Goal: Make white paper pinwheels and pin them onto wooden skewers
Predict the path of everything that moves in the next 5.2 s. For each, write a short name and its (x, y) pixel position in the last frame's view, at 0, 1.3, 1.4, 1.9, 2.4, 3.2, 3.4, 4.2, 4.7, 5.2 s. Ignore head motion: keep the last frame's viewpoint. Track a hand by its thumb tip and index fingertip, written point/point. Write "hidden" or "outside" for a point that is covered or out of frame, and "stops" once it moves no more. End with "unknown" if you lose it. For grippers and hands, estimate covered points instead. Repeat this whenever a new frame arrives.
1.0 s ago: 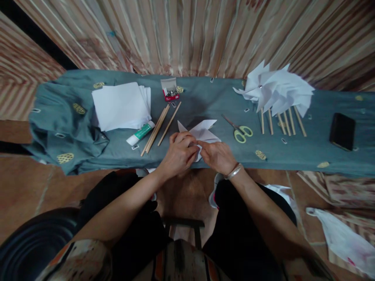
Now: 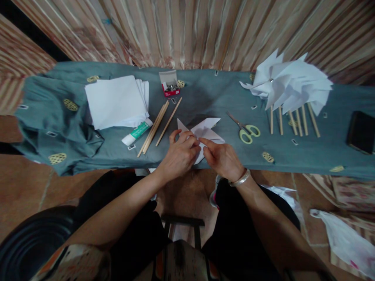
left hand: (197, 152)/(201, 152) (195, 144)/(197, 142) (192, 141)/(194, 138) (181, 132)/(185, 125) (181, 137)/(186, 131) (183, 137)/(188, 130) (181, 141)/(183, 132) (186, 141)/(176, 126) (190, 140)/(179, 125) (199, 145)/(190, 121)
right hand: (205, 148)/(199, 139) (205, 154)/(199, 139) (204, 154)/(199, 138) (206, 154)/(199, 138) (207, 153)/(200, 138) (205, 152)/(200, 137) (205, 151)/(200, 136) (204, 147)/(200, 131) (223, 137)/(224, 126) (209, 138)/(216, 124)

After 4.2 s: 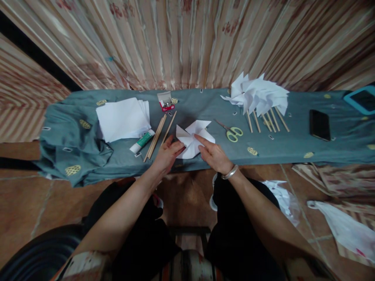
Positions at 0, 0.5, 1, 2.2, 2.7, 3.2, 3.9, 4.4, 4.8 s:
left hand: (185, 144)/(175, 134) (188, 142)/(177, 132) (195, 145)/(186, 128) (195, 150)/(194, 135) (194, 142)/(189, 138) (191, 140)/(185, 136) (191, 139)/(185, 136) (192, 142)/(186, 142) (193, 143)/(187, 142)
right hand: (199, 147)/(194, 136) (214, 138)/(213, 129) (203, 140)/(207, 129) (203, 142)/(204, 127) (197, 146)/(204, 126) (200, 143)/(207, 124) (197, 151)/(196, 148) stops

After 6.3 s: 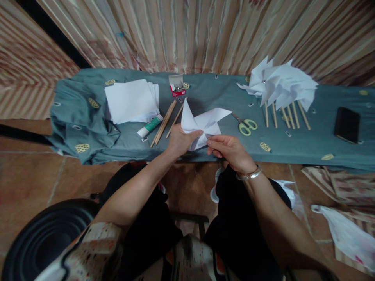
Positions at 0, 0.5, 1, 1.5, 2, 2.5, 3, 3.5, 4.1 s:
white paper pinwheel: (203, 130) (204, 131) (204, 132) (200, 126) (196, 125) (170, 109) (109, 90) (104, 87) (110, 87)
left hand: (203, 132)/(197, 132) (204, 134)/(198, 133) (205, 134)/(198, 134) (201, 128)/(195, 126) (196, 126)/(191, 123) (169, 112)/(164, 111) (110, 90)/(99, 83) (103, 87)/(97, 85) (108, 87)/(101, 85)
right hand: (205, 141)/(206, 145) (203, 140)/(205, 149) (200, 143)/(204, 153) (204, 143)/(202, 138) (230, 129)/(227, 124) (208, 124)/(209, 123) (179, 111)/(178, 112) (177, 90)/(176, 91) (178, 90)/(175, 92)

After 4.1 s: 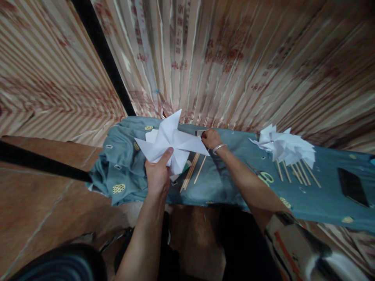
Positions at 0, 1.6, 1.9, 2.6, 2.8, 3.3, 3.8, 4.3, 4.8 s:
white paper pinwheel: (173, 146) (217, 149) (217, 148) (217, 149) (217, 149) (217, 148) (220, 150) (221, 154) (225, 157)
small metal thumbtack: hidden (235, 164) (238, 165) (230, 170) (231, 168) (238, 162) (232, 168) (242, 164) (254, 159)
left hand: (174, 148)/(164, 142) (220, 149)/(209, 142) (221, 148)/(206, 138) (220, 149)/(210, 144) (220, 149)/(209, 143) (220, 148)/(211, 144) (221, 150)/(214, 147) (222, 155)/(216, 152) (226, 158)/(219, 156)
right hand: (204, 138)/(201, 139) (237, 166)/(233, 165) (240, 167)/(235, 165) (230, 171)/(228, 172) (232, 169)/(230, 171) (243, 166)/(237, 164) (235, 168)/(233, 168) (247, 165)/(244, 165) (257, 160)/(257, 160)

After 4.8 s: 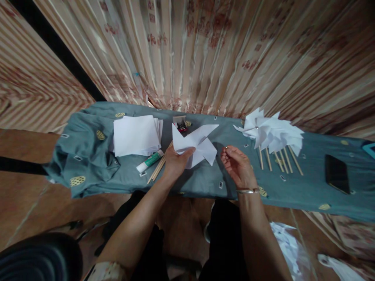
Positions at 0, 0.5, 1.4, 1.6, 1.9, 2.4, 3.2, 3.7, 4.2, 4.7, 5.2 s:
white paper pinwheel: (195, 147) (199, 148) (198, 149) (198, 150) (198, 151) (198, 151) (199, 152) stops
small metal thumbtack: (225, 148) (202, 156) (199, 154) (199, 153) (199, 154) (199, 155) (201, 156) (200, 157) (200, 157) hidden hidden
left hand: (194, 148)/(190, 145) (199, 151)/(196, 150) (198, 153)/(195, 152) (197, 153)/(196, 151) (198, 154)/(197, 151) (197, 154)/(195, 153) (198, 157)/(197, 153) (197, 157)/(196, 152) (198, 157)/(198, 152) stops
right hand: (227, 149)/(229, 149) (205, 161)/(200, 160) (202, 158)/(198, 157) (202, 158)/(199, 156) (201, 158)/(201, 156) (200, 158)/(201, 156) (201, 158)/(202, 156) (200, 158)/(201, 157) (201, 158)/(202, 159) (201, 157)/(208, 157) (201, 159)/(217, 141)

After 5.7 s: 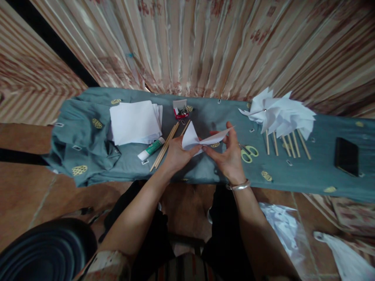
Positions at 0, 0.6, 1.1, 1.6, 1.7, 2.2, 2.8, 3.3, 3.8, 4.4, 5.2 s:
left hand: (202, 147)/(199, 142) (201, 147)/(199, 142) (202, 147)/(199, 143) (202, 149)/(197, 145) (202, 150)/(197, 146) (202, 150)/(197, 145) (200, 147)/(197, 145) (201, 140)/(195, 138) (199, 136)/(194, 131) (200, 138)/(196, 125) unknown

